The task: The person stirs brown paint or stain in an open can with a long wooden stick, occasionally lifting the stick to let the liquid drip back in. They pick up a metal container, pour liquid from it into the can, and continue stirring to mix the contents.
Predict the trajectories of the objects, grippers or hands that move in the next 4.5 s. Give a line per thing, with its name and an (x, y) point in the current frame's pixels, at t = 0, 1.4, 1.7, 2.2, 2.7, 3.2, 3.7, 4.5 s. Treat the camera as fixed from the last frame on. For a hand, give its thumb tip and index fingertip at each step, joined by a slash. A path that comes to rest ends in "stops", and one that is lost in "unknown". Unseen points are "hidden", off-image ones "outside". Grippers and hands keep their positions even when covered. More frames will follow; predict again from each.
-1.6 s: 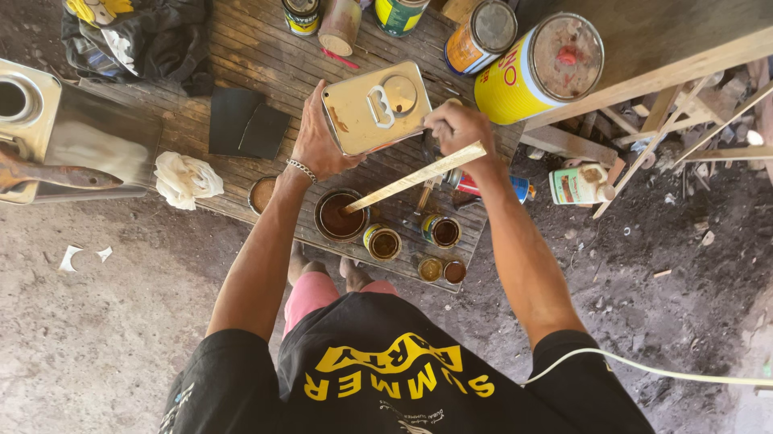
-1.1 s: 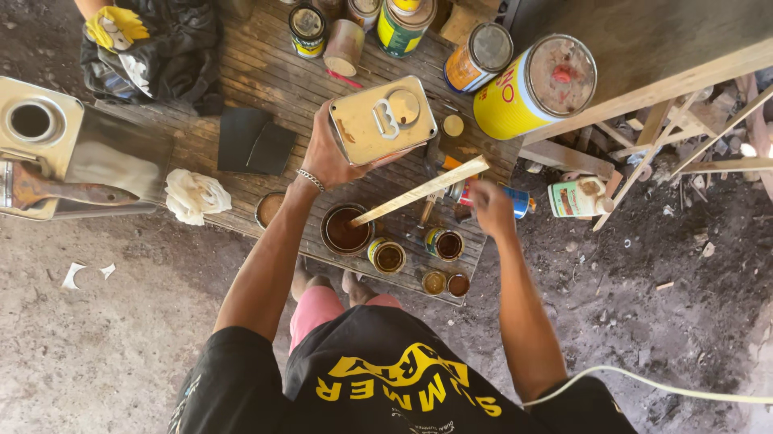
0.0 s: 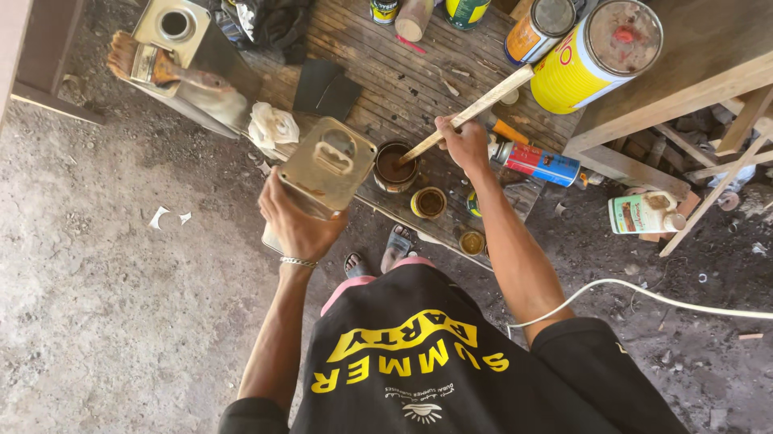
rectangular metal container with orange label: (316, 178) (286, 183) stops
long wooden stirring stick: (465, 116) (479, 149) (480, 152) (477, 147) (504, 142) (469, 165) (478, 170) (534, 176)
left hand: (339, 202)/(272, 166) (343, 189)/(335, 144) (344, 190)/(337, 142) (352, 187)/(339, 137) (344, 185)/(340, 138) (346, 188)/(340, 139) (341, 190)/(344, 138) (339, 190)/(342, 137)
right hand: (437, 118)/(439, 122) (419, 143)/(425, 140) (416, 147)/(422, 143) (415, 143)/(421, 137) (429, 134)/(434, 131) (411, 165)/(411, 156) (423, 166)/(424, 159) (452, 168)/(454, 158)

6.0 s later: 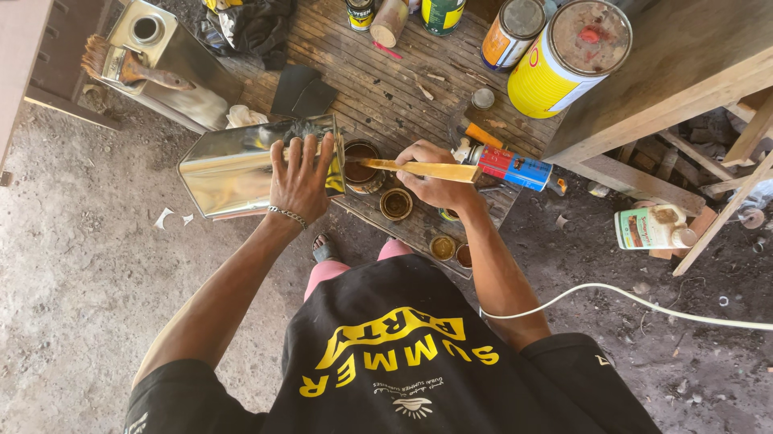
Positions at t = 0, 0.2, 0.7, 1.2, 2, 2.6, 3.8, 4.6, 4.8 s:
long wooden stirring stick: (419, 169) (425, 166) (433, 168) (414, 149) (436, 137) (437, 135) (433, 117) (421, 115) (429, 113)
right hand: (399, 173)/(402, 164) (404, 172)/(408, 163) (411, 174)/(415, 165) (387, 156)/(396, 153) (406, 144)/(412, 142) (408, 140)/(414, 139) (409, 124)/(415, 120) (392, 119)/(407, 122) (399, 119)/(416, 121)

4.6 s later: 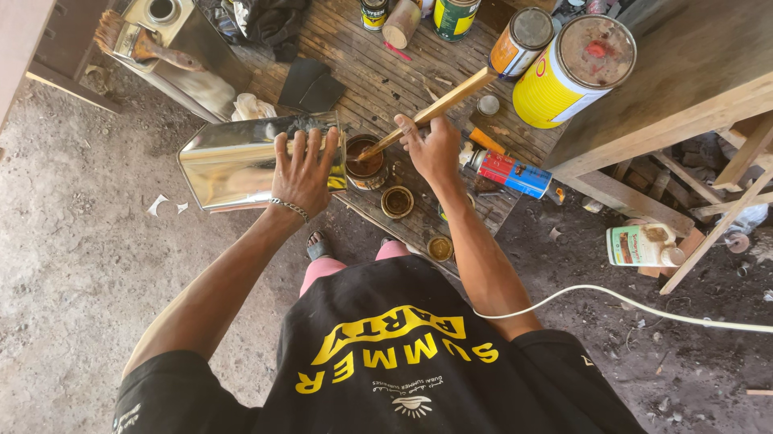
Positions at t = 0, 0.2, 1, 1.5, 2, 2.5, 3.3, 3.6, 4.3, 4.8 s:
rectangular metal container with orange label: (260, 162) (260, 161) (264, 156) (265, 157) (264, 156) (263, 160) (274, 174) (295, 168) (274, 45) (364, 31)
long wooden stirring stick: (426, 116) (434, 115) (446, 118) (449, 120) (446, 119) (445, 118) (433, 128) (398, 143) (407, 149) (436, 171)
left hand: (319, 181)/(331, 128) (322, 179)/(332, 127) (320, 174)/(336, 125) (322, 177)/(336, 127) (320, 174)/(336, 126) (316, 179)/(329, 129) (331, 181)/(311, 137) (333, 183)/(292, 141) (342, 125)/(261, 62) (413, 100)/(356, 37)
right hand: (397, 118)/(412, 122) (405, 118)/(421, 122) (416, 121)/(432, 121) (419, 122)/(433, 122) (417, 124)/(432, 122) (417, 123)/(430, 122) (408, 141)/(417, 138) (391, 159)/(393, 147) (409, 168)/(412, 161) (432, 183)/(437, 179)

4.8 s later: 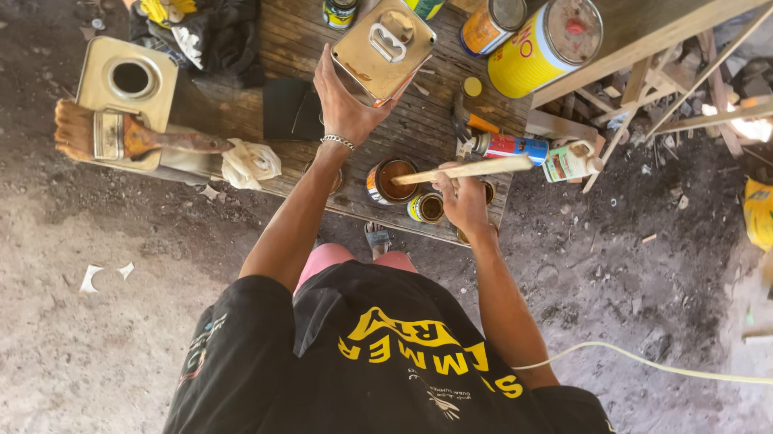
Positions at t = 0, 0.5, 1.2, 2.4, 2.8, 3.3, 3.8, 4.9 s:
rectangular metal container with orange label: (380, 53) (398, 62) (396, 88) stops
long wooden stirring stick: (461, 170) (479, 176) (569, 189) (478, 184) (493, 173) stops
wooden-handled paintbrush: (133, 137) (133, 137) (133, 137) (133, 137) (133, 137) (155, 136) (200, 127) (389, 151)
left hand: (397, 95)/(323, 40) (415, 113)/(347, 44) (363, 153)/(359, 140) (383, 181)/(375, 159) (372, 198)/(357, 186) (277, 251)/(274, 247) (286, 265)/(285, 262) (299, 253)/(298, 252)
right hand: (438, 174)/(439, 167) (456, 171)/(455, 174) (573, 185)/(565, 173) (456, 177)/(456, 169) (450, 186)/(452, 194) (236, 109)/(230, 117) (279, 104)/(265, 106) (390, 149)/(402, 147)

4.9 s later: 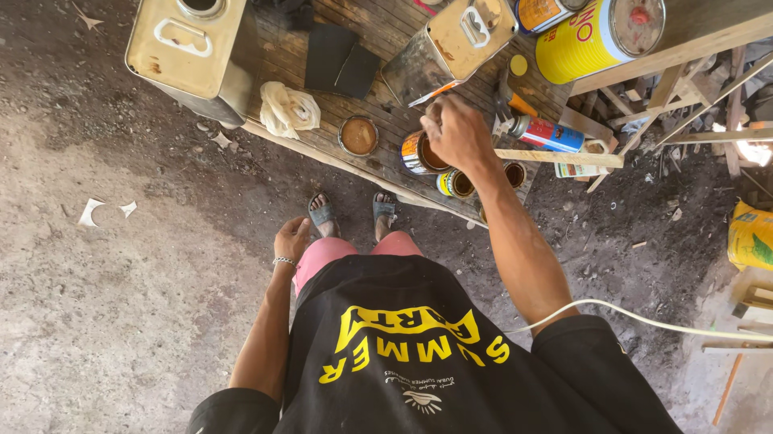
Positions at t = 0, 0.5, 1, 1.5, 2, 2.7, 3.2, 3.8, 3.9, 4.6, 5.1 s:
wooden-handled paintbrush: (435, 115) (454, 174) (460, 188) (466, 137) (445, 132) (466, 168) (463, 169) (461, 125) (454, 125) (442, 172) (453, 172)
right hand: (422, 117)/(433, 116) (461, 185)/(457, 179) (459, 208)/(455, 198) (463, 140)/(468, 132) (451, 133)/(444, 128) (474, 181)/(470, 175) (471, 180)/(471, 174) (458, 122)/(465, 113) (450, 121)/(455, 115) (465, 183)/(449, 184) (457, 180)/(456, 173)

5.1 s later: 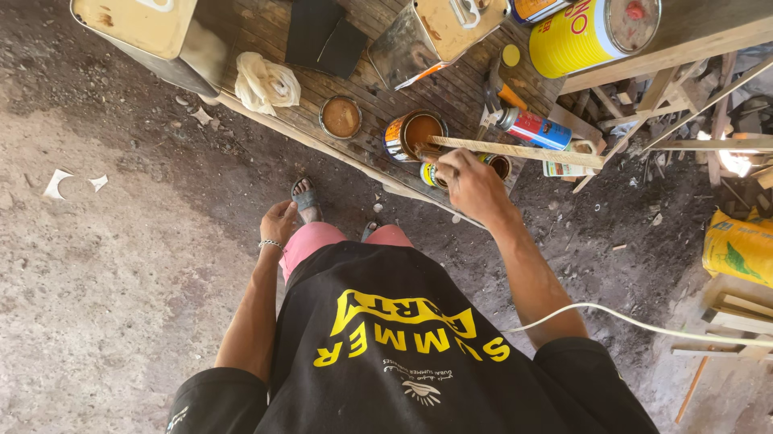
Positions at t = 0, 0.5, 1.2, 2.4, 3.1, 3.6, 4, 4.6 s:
wooden-handled paintbrush: (437, 162) (460, 124) (454, 153) (458, 136) (445, 168) (443, 185) (429, 157) (464, 173)
left hand: (299, 193)/(296, 194) (297, 194)/(293, 194) (295, 197)/(292, 200) (297, 192)/(292, 192) (405, 113)/(402, 102) (395, 117)/(398, 111) (397, 120)/(395, 113) (404, 114)/(397, 101)
right hand: (442, 170)/(442, 163) (463, 126)/(472, 117) (461, 156)/(462, 158) (480, 130)/(477, 129) (474, 169)/(477, 169) (469, 191)/(470, 193) (432, 171)/(443, 163) (480, 179)/(484, 172)

